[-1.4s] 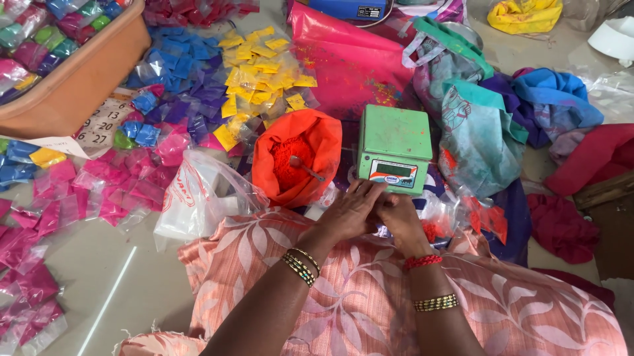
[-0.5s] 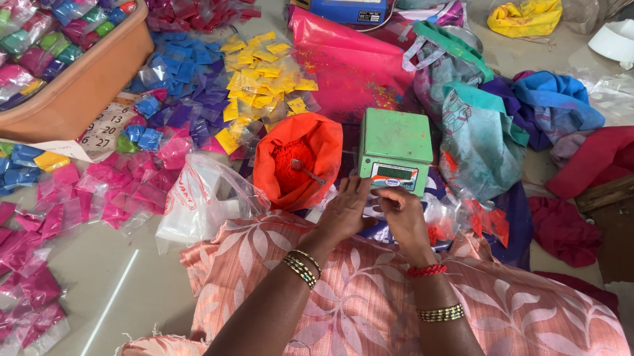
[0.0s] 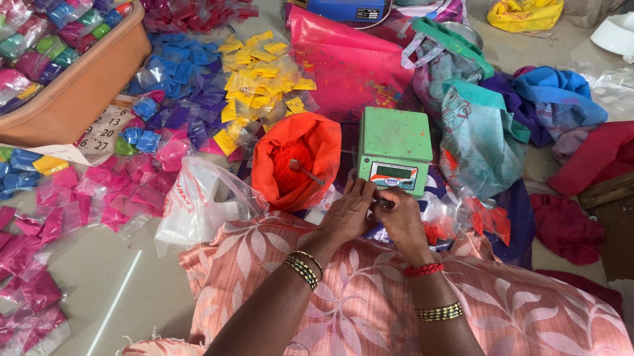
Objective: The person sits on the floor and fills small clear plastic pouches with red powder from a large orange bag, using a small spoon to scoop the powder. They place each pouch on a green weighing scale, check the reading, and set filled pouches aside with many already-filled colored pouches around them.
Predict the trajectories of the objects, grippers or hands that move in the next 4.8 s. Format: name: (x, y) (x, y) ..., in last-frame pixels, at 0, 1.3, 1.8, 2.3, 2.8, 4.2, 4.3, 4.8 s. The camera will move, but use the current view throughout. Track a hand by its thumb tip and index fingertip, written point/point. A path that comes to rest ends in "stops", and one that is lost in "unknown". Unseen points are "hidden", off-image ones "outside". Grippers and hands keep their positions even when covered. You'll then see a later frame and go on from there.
small clear plastic pouch: (374, 205) (372, 205) (363, 194) (362, 196) (360, 195) (340, 168) (337, 170) (334, 169)
left hand: (372, 215)/(370, 190) (372, 215)/(366, 187) (368, 202)/(355, 174) (367, 201)/(355, 175) (367, 199)/(358, 174) (342, 180)/(326, 159) stops
right hand: (378, 206)/(376, 193) (374, 202)/(370, 197) (393, 179)/(389, 174) (372, 204)/(365, 195) (361, 201)/(368, 198) (358, 171)/(355, 152) (346, 175)/(339, 157) (345, 181)/(341, 179)

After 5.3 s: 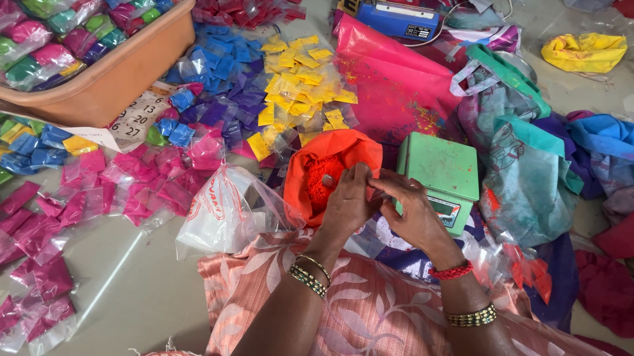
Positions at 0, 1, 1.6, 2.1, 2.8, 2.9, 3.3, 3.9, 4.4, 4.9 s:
small metal spoon: (331, 183) (349, 188) (340, 184) (344, 188) (376, 162) (373, 165) (375, 169) (375, 173) (373, 176) (365, 178)
small clear plastic pouch: (373, 193) (317, 160) (312, 161) (314, 162) (333, 171) (334, 172) (336, 173) (336, 174) (340, 177) (341, 178)
left hand: (381, 194)/(368, 176) (332, 166)/(313, 147) (324, 164)/(306, 150) (326, 168)/(307, 147) (337, 186)/(322, 163) (338, 187)/(323, 164) (339, 188)/(326, 165) (341, 187)/(326, 163) stops
right hand: (386, 204)/(372, 181) (356, 194)/(361, 192) (353, 184)/(348, 179) (363, 192)/(357, 189) (409, 166)/(401, 163) (406, 167)/(399, 166) (408, 170)/(400, 169) (409, 174)/(400, 173) (405, 177)/(397, 177) (390, 179)/(381, 177)

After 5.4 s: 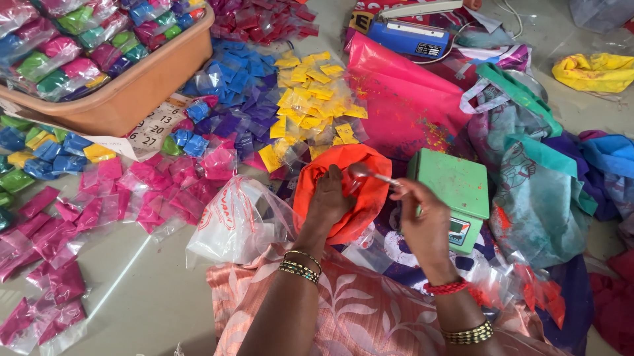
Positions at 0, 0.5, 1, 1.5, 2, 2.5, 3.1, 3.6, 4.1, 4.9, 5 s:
small metal spoon: (375, 176) (365, 221) hidden hidden hidden hidden (352, 204) stops
small clear plastic pouch: (351, 185) (346, 180) (372, 192) (555, 259) hidden hidden hidden hidden hidden hidden hidden
small clear plastic pouch: hidden hidden hidden hidden (377, 236) (380, 233) (384, 231) (368, 222) (382, 226) (394, 228) (395, 227)
left hand: (353, 197)/(340, 174) (363, 191)/(347, 172) (380, 203)/(367, 175) (354, 208)/(348, 182) (364, 210)/(357, 192) (370, 212)/(364, 196) (377, 223)/(377, 221) (367, 209)/(365, 211) (375, 215)/(373, 217) (401, 238)/(391, 217) (400, 230)/(396, 216)
right hand: (401, 195)/(395, 182) (378, 223)/(377, 215) (378, 193)/(378, 178) (561, 246)/(561, 248) (393, 240)/(393, 232) (399, 238)/(396, 232) (402, 234)/(407, 230) (406, 232)/(402, 226) (402, 237)/(401, 227) (398, 238)/(404, 229) (394, 237)/(403, 231)

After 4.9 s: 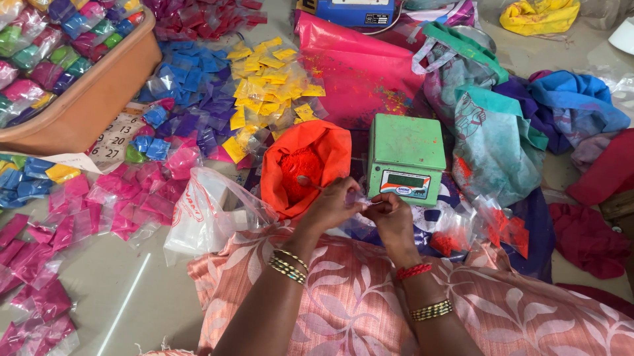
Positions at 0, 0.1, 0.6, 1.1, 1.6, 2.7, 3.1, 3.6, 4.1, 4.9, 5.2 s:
small metal spoon: (312, 185) (312, 185) (312, 185) (312, 185) (312, 185) (317, 193) (319, 195) (317, 166) (319, 185) (328, 149) (322, 158)
small clear plastic pouch: (360, 202) (361, 201) (363, 207) (368, 215) hidden (328, 163) (292, 151) (281, 147) (284, 151) (300, 163) (304, 165)
left hand: (367, 210)/(356, 192) (366, 203)/(360, 190) (359, 201)/(363, 192) (374, 221)/(382, 190) (373, 217)/(382, 186) (336, 178)/(326, 156) (304, 162)/(283, 144) (294, 159)/(270, 137) (295, 163)/(272, 141) (306, 180)/(288, 153) (311, 178)/(294, 152)
right hand: (365, 211)/(370, 201) (360, 211)/(369, 204) (376, 209)/(367, 199) (377, 213)/(376, 208) (377, 209)/(371, 212) (372, 182)/(366, 180) (325, 200)/(327, 196) (335, 174)/(327, 164) (332, 186)/(326, 183) (357, 150)/(352, 147) (339, 154)/(334, 152)

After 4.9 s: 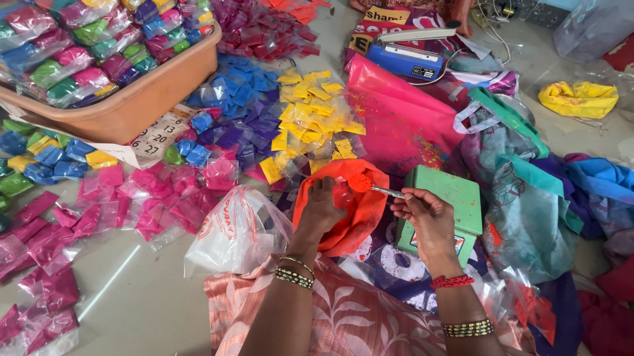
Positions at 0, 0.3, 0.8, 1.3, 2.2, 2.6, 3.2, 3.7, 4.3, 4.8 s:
small metal spoon: (379, 189) (370, 195) (375, 186) hidden hidden (343, 215) stops
small clear plastic pouch: (343, 195) (347, 197) (344, 195) (365, 215) hidden hidden hidden hidden hidden hidden
small clear plastic pouch: hidden hidden hidden hidden hidden hidden hidden (396, 242) (395, 250) (398, 229)
left hand: (345, 212)/(333, 182) (352, 212)/(339, 183) (349, 210)/(337, 184) (364, 226)/(358, 199) (376, 224)/(371, 208) (383, 227)/(376, 212) (381, 230)/(374, 215) (388, 234)/(386, 231) (391, 240)/(385, 238) (387, 225)/(382, 226)
right hand: (409, 196)/(403, 191) (389, 195)/(383, 192) (402, 195)/(396, 189) (373, 224)/(375, 213) (494, 264)/(496, 257) (364, 272)/(371, 254) (364, 276)/(368, 250) (414, 253)/(410, 251) (412, 256)/(409, 252) (413, 251)/(409, 239)

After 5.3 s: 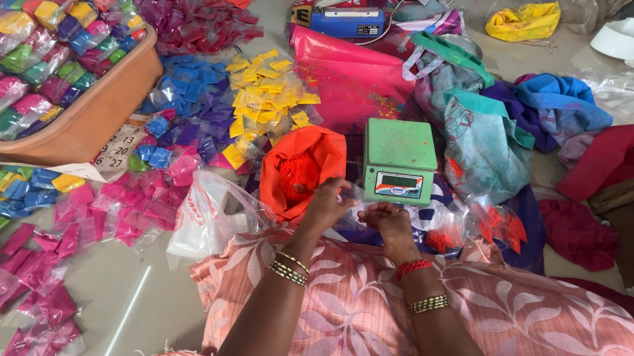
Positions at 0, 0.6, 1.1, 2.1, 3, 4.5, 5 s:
left hand: (357, 204)/(348, 188) (340, 196)/(336, 187) (351, 201)/(341, 184) (342, 197)/(342, 200) (351, 205)/(347, 206) (350, 197)/(346, 201) (346, 194)/(348, 199)
right hand: (363, 214)/(369, 209) (368, 209)/(366, 203) (367, 212)/(373, 205) (375, 210)/(371, 203) (366, 211)/(368, 209) (373, 202)/(371, 196) (371, 210)/(370, 201)

